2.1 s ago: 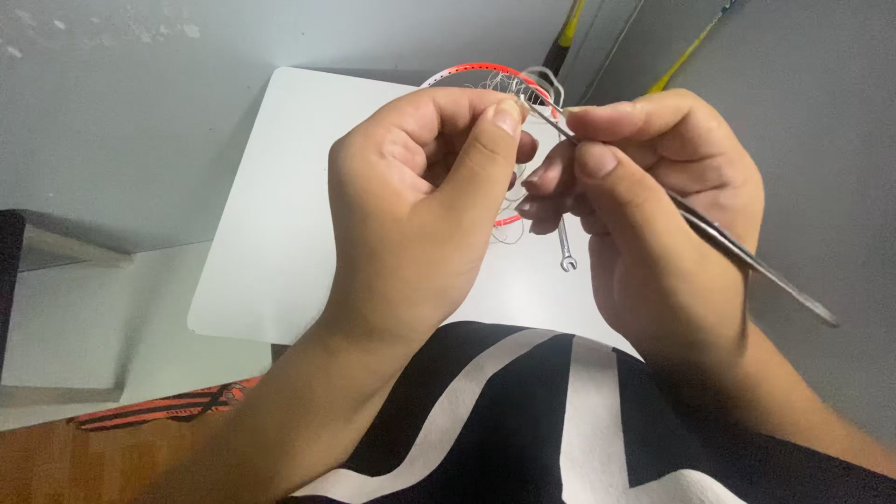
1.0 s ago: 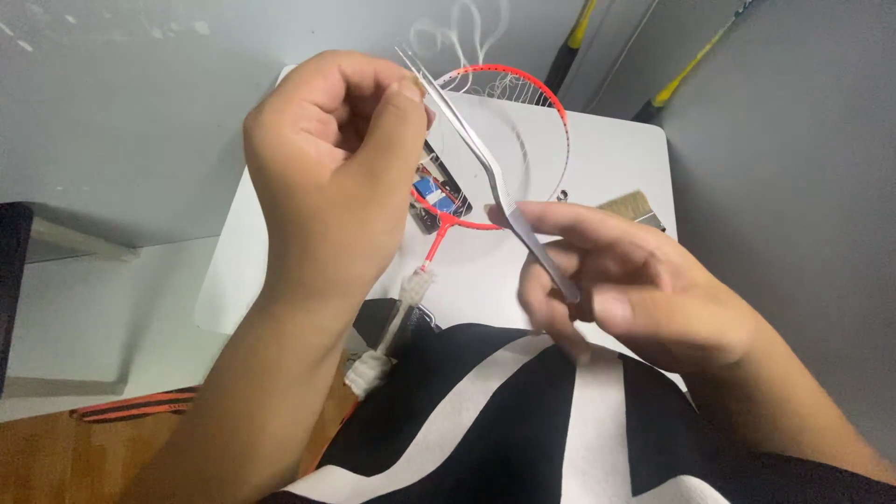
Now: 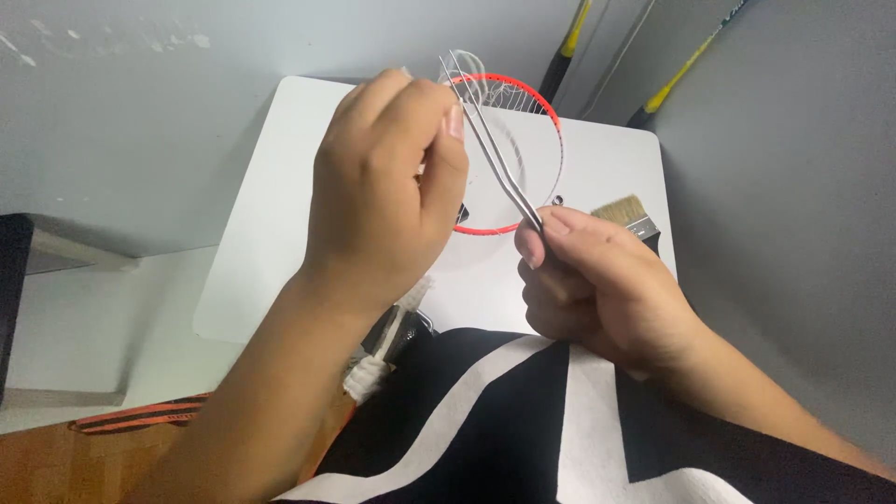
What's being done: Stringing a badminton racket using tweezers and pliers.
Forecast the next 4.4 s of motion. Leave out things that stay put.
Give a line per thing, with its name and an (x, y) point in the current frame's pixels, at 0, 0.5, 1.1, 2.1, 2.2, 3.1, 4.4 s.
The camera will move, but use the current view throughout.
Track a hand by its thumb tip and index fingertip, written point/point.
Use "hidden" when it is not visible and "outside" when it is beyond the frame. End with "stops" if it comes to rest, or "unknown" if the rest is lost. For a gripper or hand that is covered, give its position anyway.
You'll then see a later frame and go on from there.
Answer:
metal tweezers: (510, 182) (510, 201) (495, 205) (546, 69) (538, 65) (538, 76) (532, 140)
white racket string: (466, 73) (470, 108) (426, 95) (468, 107) (471, 113) (476, 116) (449, 112)
left hand: (454, 114)/(441, 136) (459, 147)/(439, 163) (399, 109)/(387, 128) (462, 98)/(460, 130) (462, 104)/(456, 136) (463, 114)/(455, 95) (425, 84)/(436, 104)
right hand: (556, 223)/(540, 260) (546, 231)/(532, 273) (526, 220)/(488, 252) (489, 96)/(491, 94) (486, 100)/(487, 103) (508, 99)/(491, 128) (560, 161)/(537, 137)

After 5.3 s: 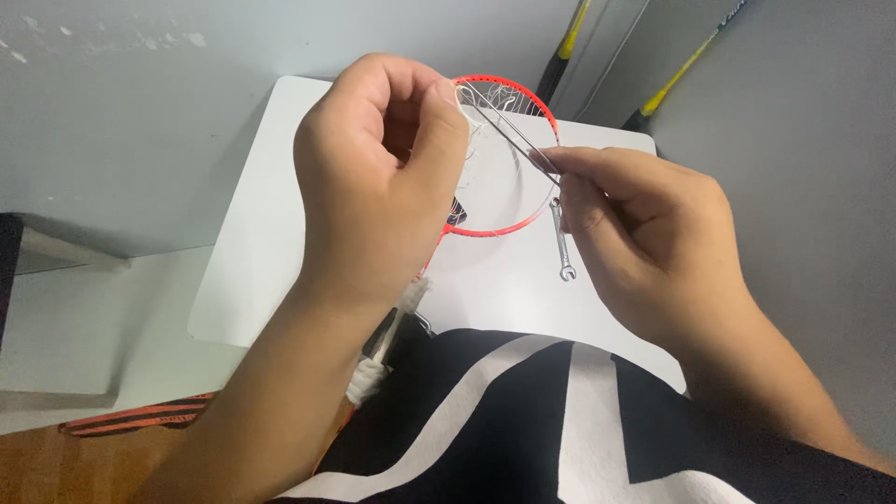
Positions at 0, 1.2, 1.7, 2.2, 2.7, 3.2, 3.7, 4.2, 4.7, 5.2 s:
metal tweezers: (543, 165) (551, 169) (546, 194) (562, 193) (609, 151) (649, 131) (663, 128) (669, 129) (673, 125) (680, 123)
white racket string: (469, 112) (471, 107) (509, 110) (546, 151) (594, 118) (616, 99) (608, 108) (618, 101) (620, 97) (574, 78)
left hand: (451, 89)/(445, 105) (450, 94)/(454, 104) (491, 99)/(506, 106) (538, 134)/(519, 148) (506, 157)/(489, 167) (487, 183)/(479, 182) (440, 213)/(427, 216) (452, 205)/(448, 199) (546, 151)/(572, 141) (378, 69)/(394, 70)
right hand: (571, 188)/(543, 165) (568, 189)/(551, 169) (572, 198)/(541, 206) (581, 171)/(557, 197) (623, 131)/(599, 155) (664, 109)/(633, 131) (676, 109)/(638, 130) (679, 110)/(648, 129) (690, 104)/(648, 135) (686, 103)/(642, 117)

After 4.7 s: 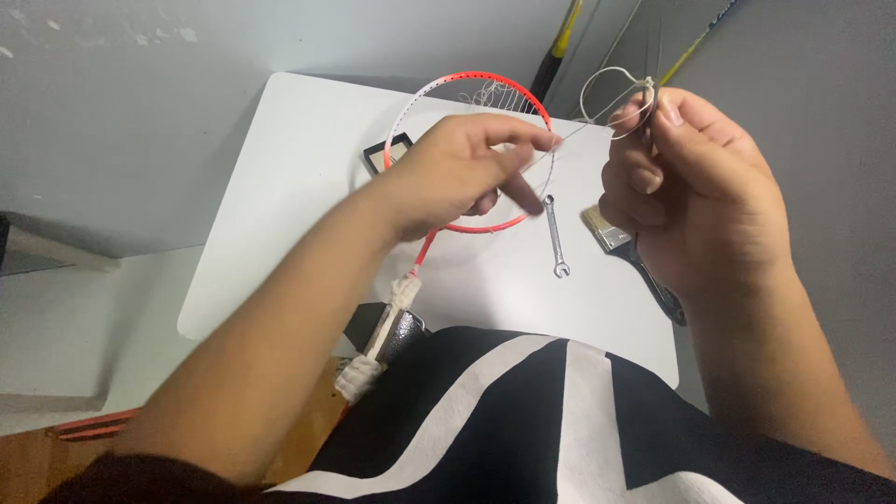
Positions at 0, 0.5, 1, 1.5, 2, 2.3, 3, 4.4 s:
metal tweezers: (650, 126) (655, 127) (613, 146) (666, 124) (538, 255) (525, 256) stops
white racket string: (605, 101) (561, 83) (529, 68) (492, 95) (489, 95) (499, 109) (510, 90) (500, 101)
left hand: (534, 153)/(560, 144) (369, 72)/(384, 73) (253, 92)/(260, 90) (23, 7)/(75, 1) (212, 185)/(210, 216) (295, 187)/(263, 213) (392, 227)/(373, 222) (408, 238)/(405, 252)
right hand: (670, 108)/(631, 138) (668, 107)/(626, 121) (639, 115)/(611, 131) (671, 134)/(650, 124) (527, 246)/(529, 216) (585, 107)/(580, 117) (541, 11)/(539, 14) (543, 17)/(533, 25)

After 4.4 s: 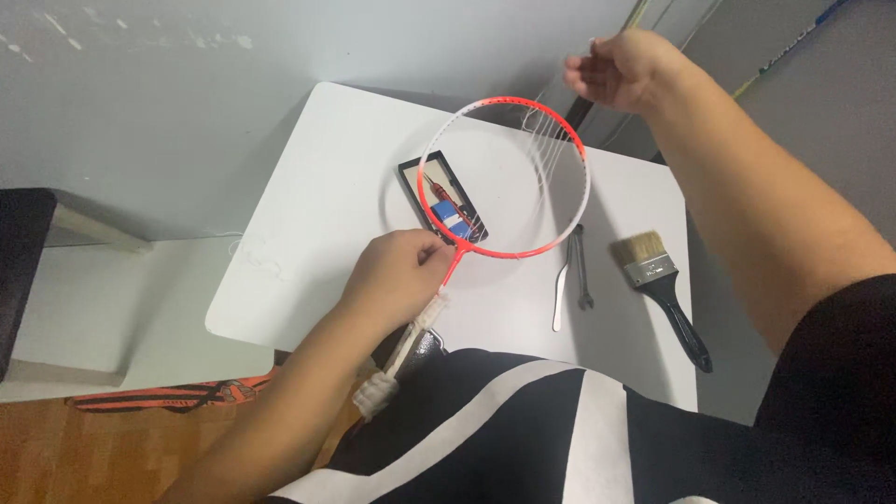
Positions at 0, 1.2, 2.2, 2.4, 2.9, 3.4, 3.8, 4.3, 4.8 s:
white racket string: (546, 119) (550, 109) (540, 123) (545, 120) (542, 114) (548, 113) (545, 113) (552, 110) (536, 140)
left hand: (450, 250)/(444, 263) (435, 284)/(417, 294) (438, 269)/(432, 278) (437, 272)/(433, 283) (438, 263)/(431, 279) (437, 283)/(425, 293) (430, 288)/(420, 296) (420, 284)/(420, 288) (462, 230)/(447, 265)
right hand: (600, 40)/(588, 47) (614, 42)/(612, 33) (539, 103)/(534, 104) (551, 90)/(553, 94) (611, 46)/(602, 53) (612, 38)/(598, 47) (616, 45)/(605, 51) (603, 67)/(603, 68) (533, 94)/(525, 80)

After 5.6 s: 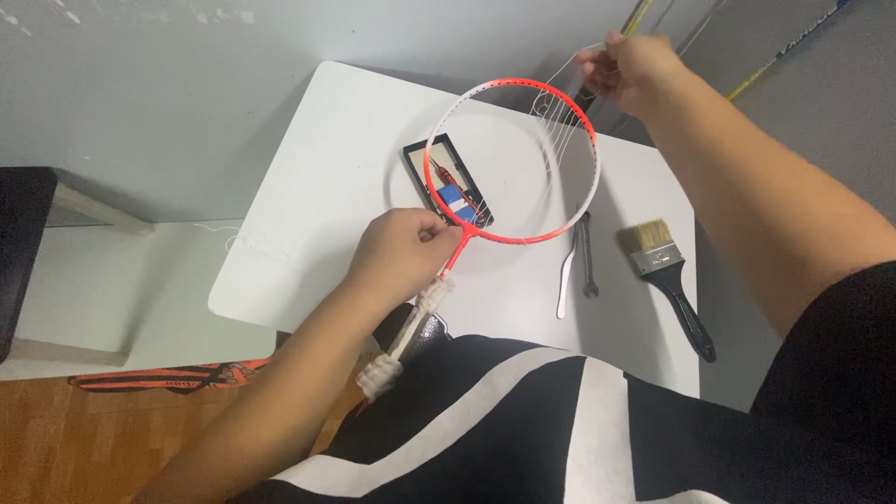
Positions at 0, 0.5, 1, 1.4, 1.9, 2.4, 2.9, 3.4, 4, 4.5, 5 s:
white racket string: (550, 95) (589, 78) (537, 124) (552, 99) (553, 97) (555, 97) (558, 98) (564, 94) (550, 114) (554, 89) (560, 88)
left hand: (457, 232)/(447, 249) (437, 241)/(426, 245) (445, 242)/(433, 246) (442, 249)/(434, 256) (437, 244)/(426, 255) (435, 253)/(428, 267) (445, 251)/(435, 262) (442, 250)/(431, 263) (473, 241)/(455, 238) (468, 233)/(455, 247) (456, 236)/(447, 250)
right hand: (616, 30)/(592, 48) (748, 17)/(724, 14) (526, 76)/(528, 71) (603, 28)/(601, 43) outside outside/(613, 5) outside/(647, 4) (637, 8)/(646, 14) (546, 88)/(547, 85) (606, 35)/(606, 45) (663, 8)/(672, 10)

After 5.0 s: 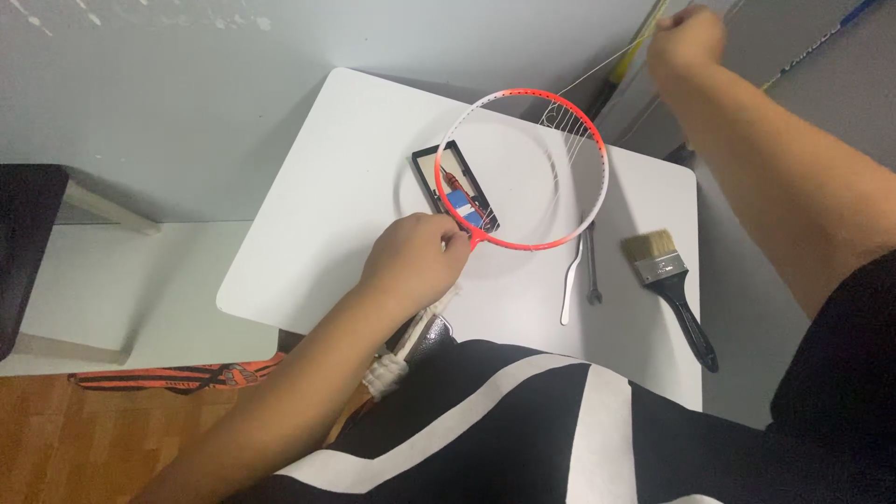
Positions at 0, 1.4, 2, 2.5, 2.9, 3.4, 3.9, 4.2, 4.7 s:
white racket string: (564, 98) (572, 102) (560, 121) (558, 108) (569, 90) (563, 94) (561, 92) (567, 83) (547, 116)
left hand: (462, 239)/(453, 253) (457, 255)/(437, 276) (533, 122)/(525, 120) (545, 107)/(543, 120) (539, 121)/(536, 128) (549, 112)/(548, 117) (545, 103)/(544, 114) (540, 113)/(536, 125) (537, 110)/(535, 118)
right hand: (666, 23)/(675, 25) (675, 37)/(673, 24) (568, 91)/(568, 88) (559, 73)/(555, 86) (659, 37)/(639, 57) (621, 29)/(612, 33) (627, 21)/(617, 33) outside/(666, 7) (566, 59)/(572, 58)

